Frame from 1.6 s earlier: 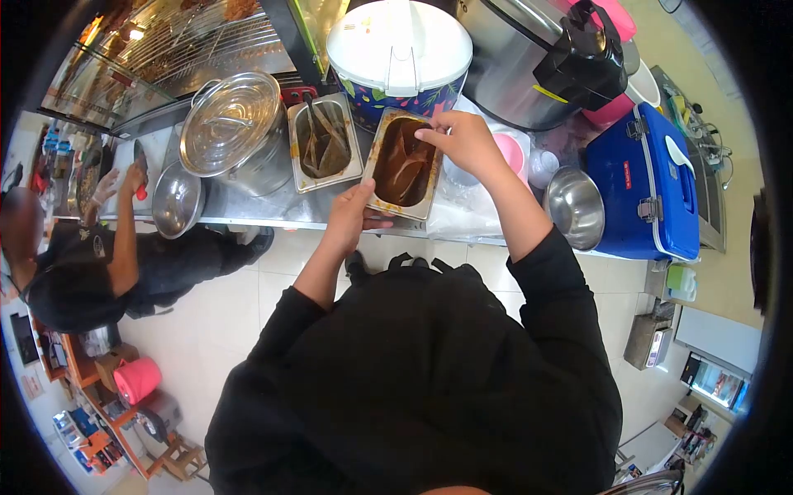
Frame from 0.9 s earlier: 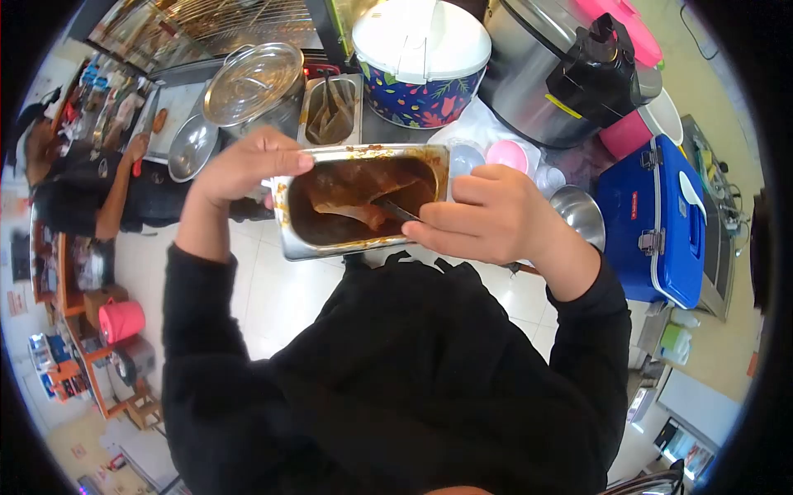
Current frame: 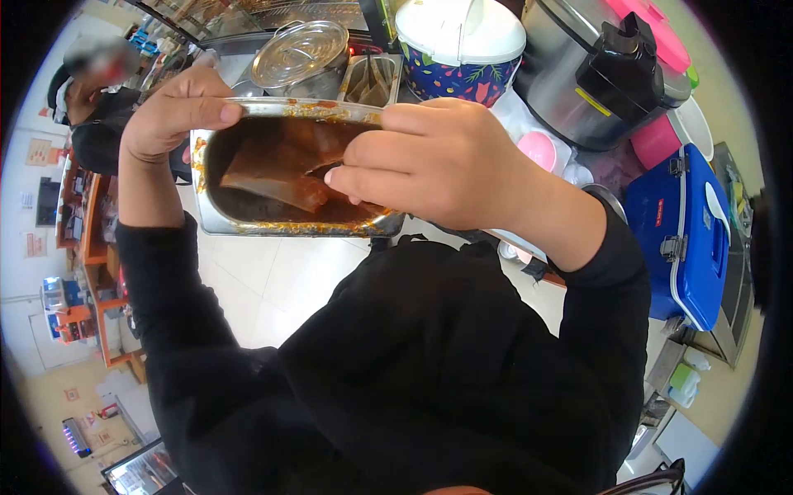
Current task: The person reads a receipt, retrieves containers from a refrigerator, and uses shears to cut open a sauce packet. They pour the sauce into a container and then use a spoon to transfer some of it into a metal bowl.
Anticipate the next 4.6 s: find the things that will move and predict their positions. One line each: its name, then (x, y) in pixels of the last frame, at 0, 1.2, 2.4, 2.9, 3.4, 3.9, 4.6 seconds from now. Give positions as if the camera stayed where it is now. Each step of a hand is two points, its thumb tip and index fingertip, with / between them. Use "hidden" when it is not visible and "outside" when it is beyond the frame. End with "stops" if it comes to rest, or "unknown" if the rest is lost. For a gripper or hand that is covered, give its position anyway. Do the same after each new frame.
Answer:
rectangular steel pan with orange sauce stains: (297, 168) (270, 187) (192, 197) (192, 197) (211, 185) (204, 200) (184, 248)
used sauce-coated plastic pouch: (280, 167) (273, 189) (191, 198) (192, 197) (211, 184) (204, 200) (183, 248)
long black spoon: (325, 168) (316, 170) (210, 110) (225, 107) (235, 109) (239, 103) (239, 103)
left hand: (234, 111)/(194, 125) (219, 132)/(209, 151) (170, 209)/(179, 219) (174, 208)/(182, 217) (188, 191)/(197, 200) (180, 213)/(190, 219) (165, 274)/(176, 272)
right hand: (380, 180)/(366, 176) (355, 158)/(349, 168) (219, 112)/(220, 112) (232, 114)/(230, 112) (238, 114)/(240, 107) (243, 146)/(225, 124) (249, 141)/(236, 118)

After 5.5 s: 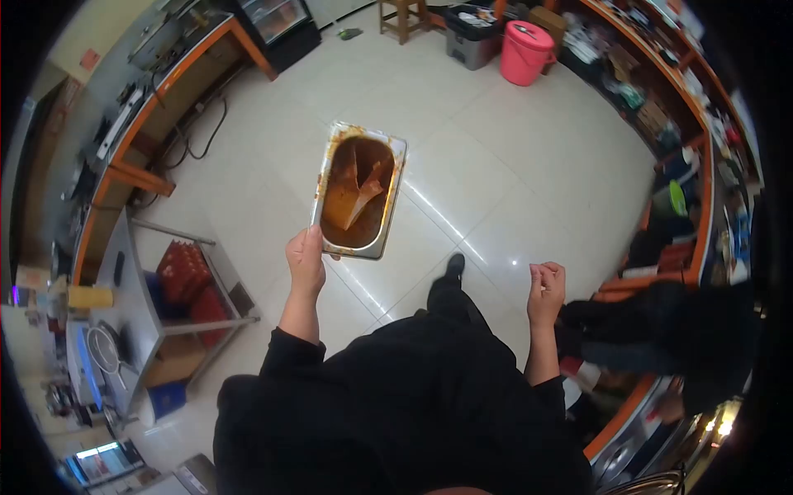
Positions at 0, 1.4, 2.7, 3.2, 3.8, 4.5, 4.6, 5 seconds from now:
rectangular steel pan with orange sauce stains: (358, 192) outside outside outside (230, 4) stops
used sauce-coated plastic pouch: (358, 191) outside hidden hidden hidden hidden hidden hidden
glass refrigerator door: (275, 17) (275, 17) (275, 17) outside outside outside outside outside
left hand: (311, 225)/(328, 240) outside outside outside (220, 7)/(229, 6) outside outside outside
right hand: (535, 268)/(535, 265) outside outside outside outside outside outside outside

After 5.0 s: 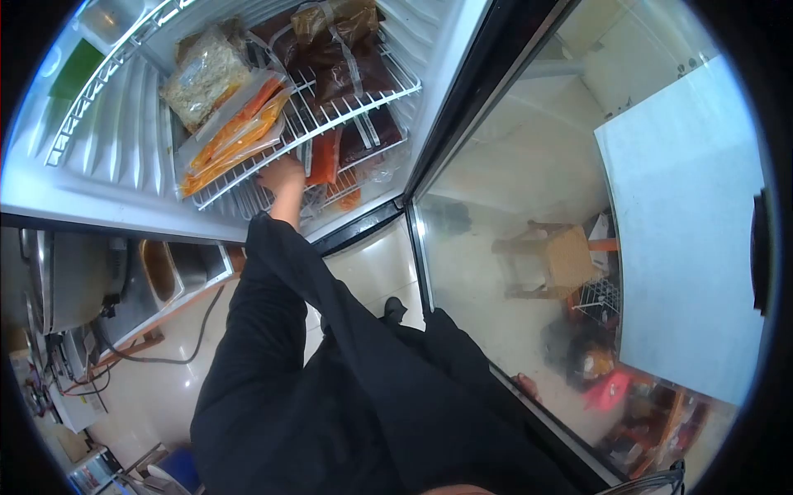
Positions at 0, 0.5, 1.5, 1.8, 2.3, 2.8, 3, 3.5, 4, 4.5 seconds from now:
glass refrigerator door: (589, 247) (605, 217) (325, 206) stops
bright orange sauce packet: (316, 157) (294, 166) (294, 166) (294, 166) hidden hidden hidden hidden hidden hidden
dark hot wing sauce packet: (369, 134) (372, 132) (242, 395) (195, 453) (131, 461) (87, 427) (78, 416) (67, 401) (57, 388) (59, 394)
steel kitchen shears: hidden hidden hidden hidden hidden (62, 307) (62, 307) (62, 307) (53, 320) (53, 386)
left hand: (295, 152)/(282, 155) (367, 151)/(362, 138) (239, 400)/(245, 403) (202, 465)/(199, 463) (135, 460)/(125, 457) (88, 432)/(89, 431) (79, 424)/(80, 420) (68, 409)/(70, 407) (55, 394)/(56, 389) (50, 383)/(52, 377)
right hand: (534, 392)/(517, 376) (533, 373)/(523, 377) (366, 367)/(373, 353) (183, 427)/(190, 435) (126, 458)/(128, 458) (83, 421)/(84, 419) (73, 407)/(73, 409) (57, 337)/(57, 334) (56, 330)/(56, 325) (61, 400)/(57, 393)

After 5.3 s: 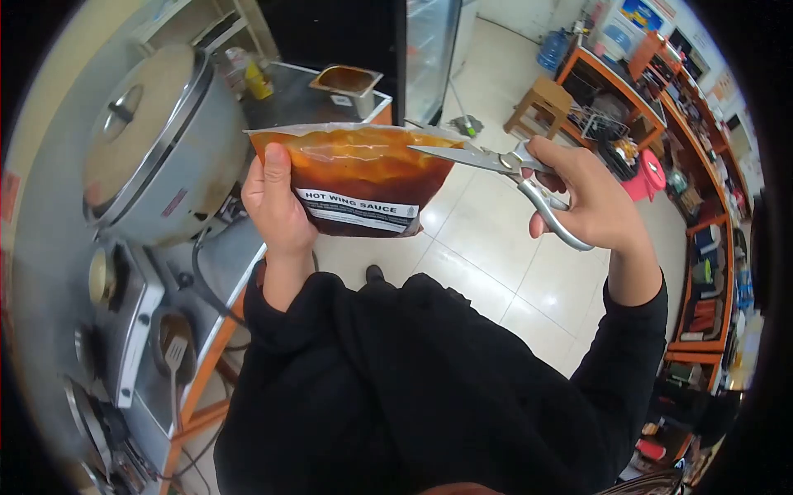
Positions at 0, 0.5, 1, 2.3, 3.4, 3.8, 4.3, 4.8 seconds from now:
rectangular steel pan with orange sauce stains: (347, 89) (347, 89) (347, 89) (347, 89) (347, 89) (347, 89) (343, 88) (424, 91)
dark hot wing sauce packet: (357, 179) (406, 89) (384, 34) (306, 94) (337, 43) (347, 63) (341, 83) (425, 82)
steel kitchen shears: (508, 165) (510, 105) (449, 44) (313, 80) (322, 116) stops
left hand: (264, 150)/(291, 136) (354, 52)/(373, 54) (352, 13)/(366, 19) (276, 91)/(287, 97) (309, 34)/(313, 36) (332, 52)/(333, 50) (314, 93)/(334, 104) (411, 90)/(418, 96)
right hand: (524, 230)/(544, 174) (528, 122)/(545, 117) (453, 48)/(466, 49) (326, 75)/(331, 76) (355, 60)/(357, 55) (375, 73)/(371, 68) (374, 75)/(372, 81) (450, 106)/(444, 107)

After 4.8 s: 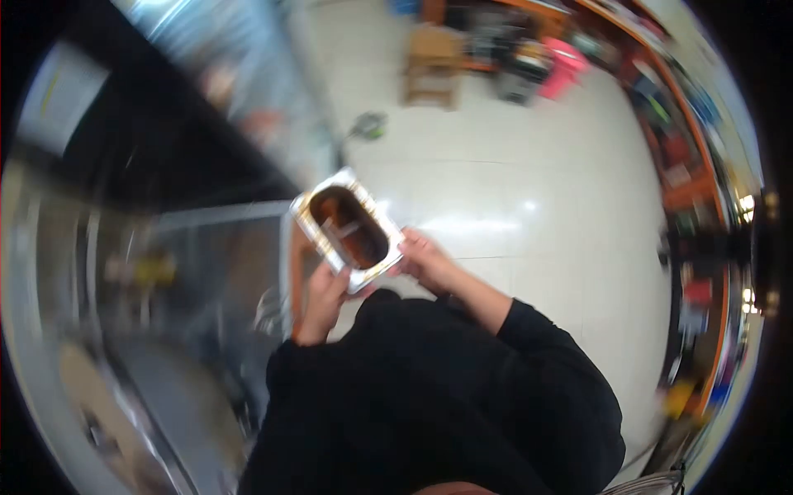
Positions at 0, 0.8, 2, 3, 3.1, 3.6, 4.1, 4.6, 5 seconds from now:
rectangular steel pan with orange sauce stains: (349, 229) (648, 203) (726, 286) (733, 313) (733, 311) (734, 286) (735, 278) stops
dark hot wing sauce packet: (348, 229) (640, 202) (723, 285) (733, 313) (733, 310) (734, 285) (736, 278) stops
left hand: (345, 265)/(353, 255) (619, 196)/(621, 196) (718, 279)/(717, 281) (731, 309)/(731, 309) (731, 307)/(731, 307) (732, 284)/(732, 284) (734, 277)/(733, 278) (731, 273)/(728, 279) (732, 316)/(727, 322)
right hand: (401, 245)/(391, 242) (634, 242)/(625, 235) (742, 280)/(743, 275) (740, 358)/(741, 355) unknown

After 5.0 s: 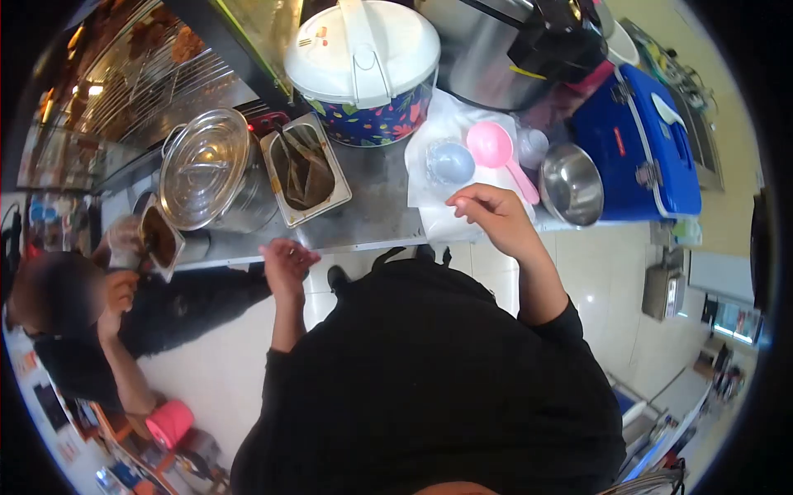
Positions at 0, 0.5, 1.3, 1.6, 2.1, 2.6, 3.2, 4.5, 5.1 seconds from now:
round steel mixing bowl: (571, 184) (571, 184) (573, 186) (564, 159) (284, 282) (284, 279) (280, 261) stops
long black spoon: (286, 148) (286, 148) (286, 148) (286, 148) (286, 148) (283, 172) (327, 164) (283, 272) (281, 253)
left hand: (260, 245)/(290, 246) (258, 297)/(283, 283) (259, 237)/(270, 235) (231, 261)/(239, 251) (256, 333)/(266, 310) (250, 321)/(264, 303) (248, 303)/(261, 285) (244, 307)/(259, 283) (244, 310)/(258, 287)
right hand: (461, 204)/(453, 205) (332, 179)/(335, 183) (591, 214)/(601, 216) (603, 176)/(600, 158) (266, 153)/(271, 136) (265, 164)/(271, 156) (329, 127)/(330, 144) (314, 282)/(307, 280) (310, 234)/(310, 237)

